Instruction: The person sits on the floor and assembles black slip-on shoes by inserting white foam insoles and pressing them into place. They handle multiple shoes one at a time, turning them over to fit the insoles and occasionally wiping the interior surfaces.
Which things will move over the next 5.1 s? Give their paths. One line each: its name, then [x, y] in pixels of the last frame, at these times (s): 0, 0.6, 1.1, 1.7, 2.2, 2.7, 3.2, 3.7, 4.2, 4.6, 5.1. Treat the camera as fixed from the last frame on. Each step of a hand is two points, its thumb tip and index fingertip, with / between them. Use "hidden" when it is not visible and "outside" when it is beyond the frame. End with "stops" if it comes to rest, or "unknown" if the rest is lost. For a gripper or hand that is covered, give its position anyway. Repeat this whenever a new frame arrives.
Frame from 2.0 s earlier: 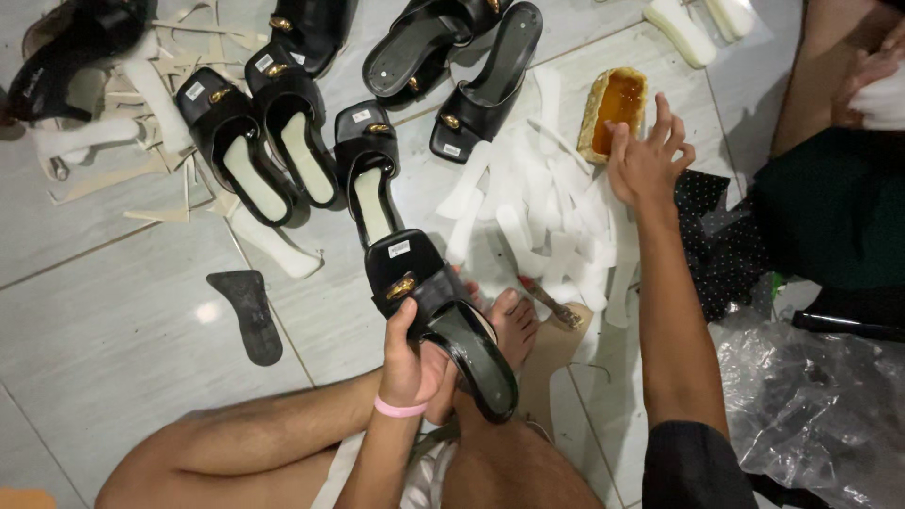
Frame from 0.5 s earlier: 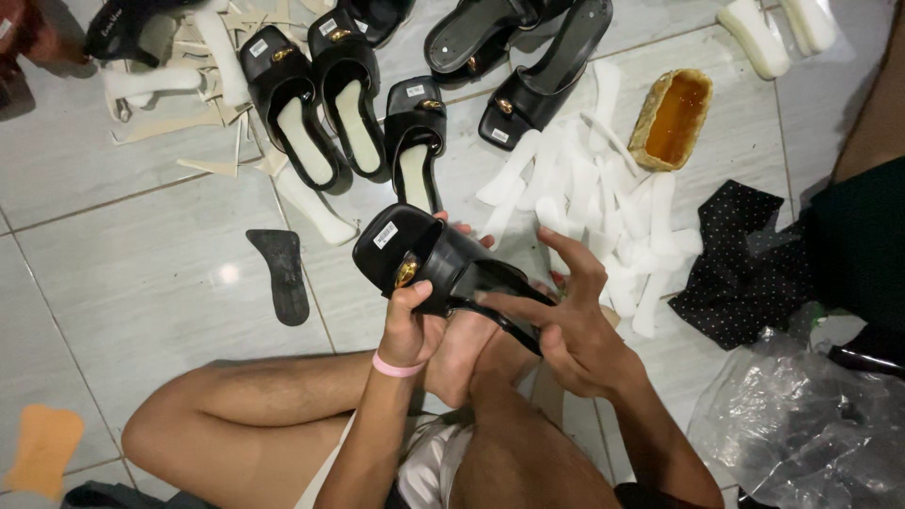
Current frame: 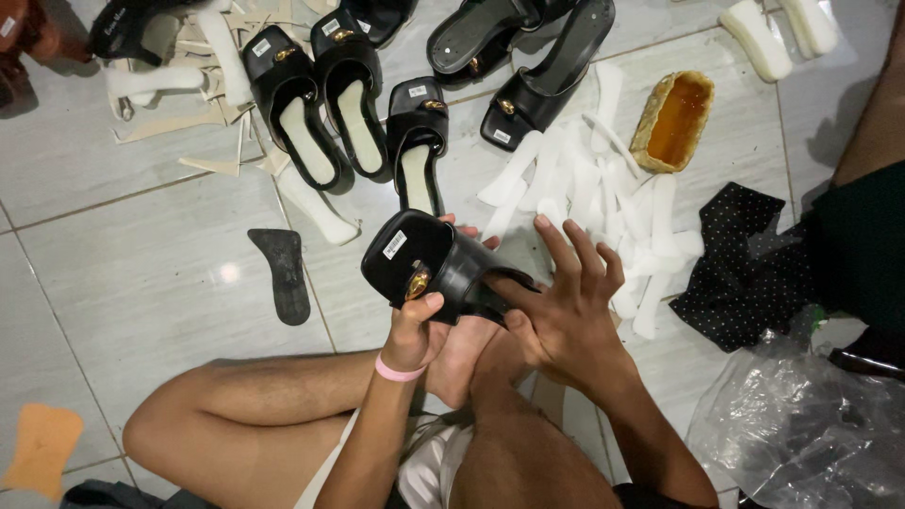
black slip-on sandal with gold buckle: [445, 276] [446, 280] [449, 283] [451, 286] [446, 284] [449, 285] [449, 287] [450, 292] [455, 296] [456, 288] [454, 285]
left hand: [439, 299]/[450, 219] [438, 305]/[450, 220] [444, 309]/[451, 221] [443, 315]/[453, 224] [439, 314]/[447, 224] [443, 315]/[455, 225] [442, 317]/[454, 226] [442, 321]/[455, 227] [445, 324]/[465, 234] [442, 300]/[469, 230] [442, 305]/[466, 234]
right hand: [510, 306]/[493, 280] [495, 332]/[478, 303] [495, 331]/[492, 301] [495, 325]/[501, 286] [490, 352]/[475, 305] [478, 372]/[464, 312] [485, 351]/[481, 305] [504, 330]/[504, 296] [495, 361]/[485, 317] [507, 338]/[500, 293] [486, 342]/[492, 300]

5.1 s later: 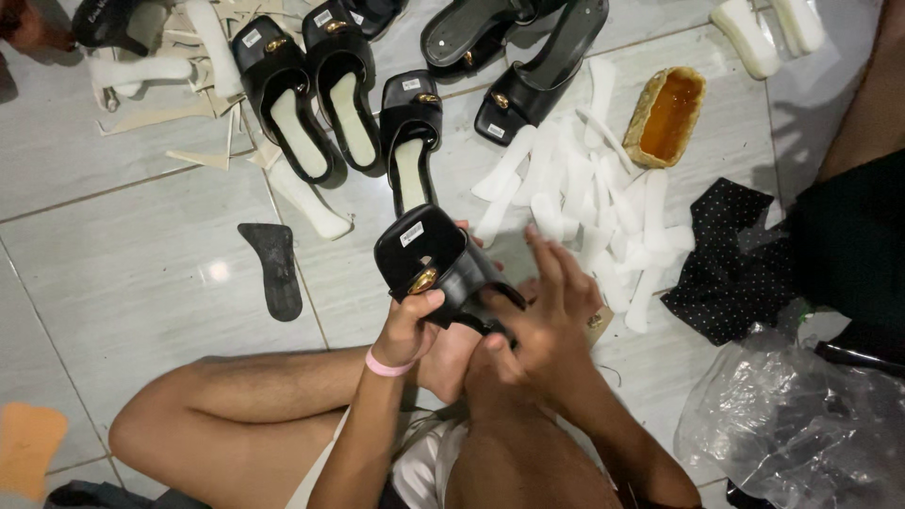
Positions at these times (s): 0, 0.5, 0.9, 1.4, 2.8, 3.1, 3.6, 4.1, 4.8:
black slip-on sandal with gold buckle: [448, 279] [448, 279] [447, 278] [450, 279] [469, 281] [461, 276] [432, 261] [434, 246] [431, 235]
left hand: [437, 299]/[460, 228] [439, 299]/[460, 226] [439, 300]/[464, 227] [441, 303]/[467, 229] [420, 280]/[510, 279] [419, 266]/[504, 271] [391, 253]/[476, 254] [392, 240]/[480, 238] [394, 242]/[473, 232]
right hand: [481, 336]/[487, 294] [471, 344]/[471, 295] [480, 334]/[485, 294] [478, 343]/[469, 306] [670, 133]/[657, 131] [697, 132]/[680, 128] [777, 181]/[758, 142] [770, 274]/[721, 186] [479, 299]/[459, 254]

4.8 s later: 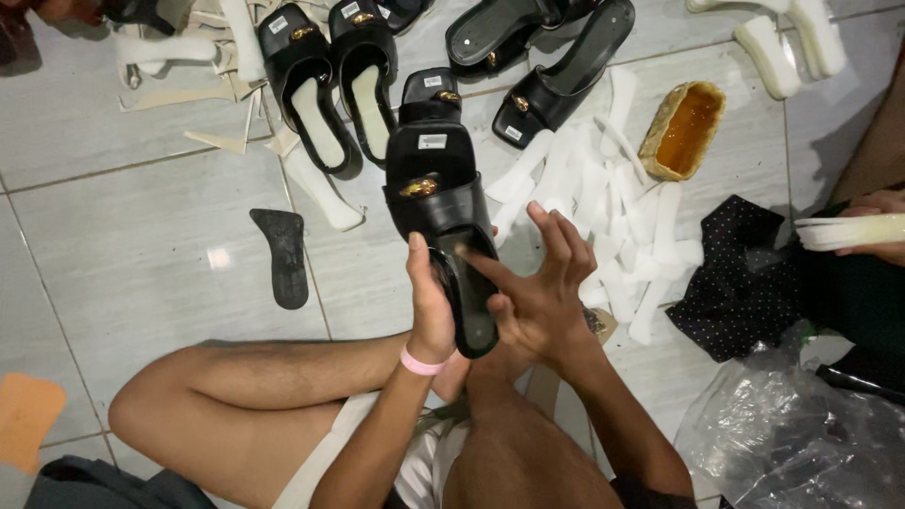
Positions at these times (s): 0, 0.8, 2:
black slip-on sandal with gold buckle: [444, 232] [384, 197] [328, 231]
left hand: [407, 237]/[486, 231] [335, 206]/[430, 181] [287, 253]/[361, 203]
right hand: [490, 298]/[471, 252] [479, 342]/[467, 294] [430, 290]/[375, 268]

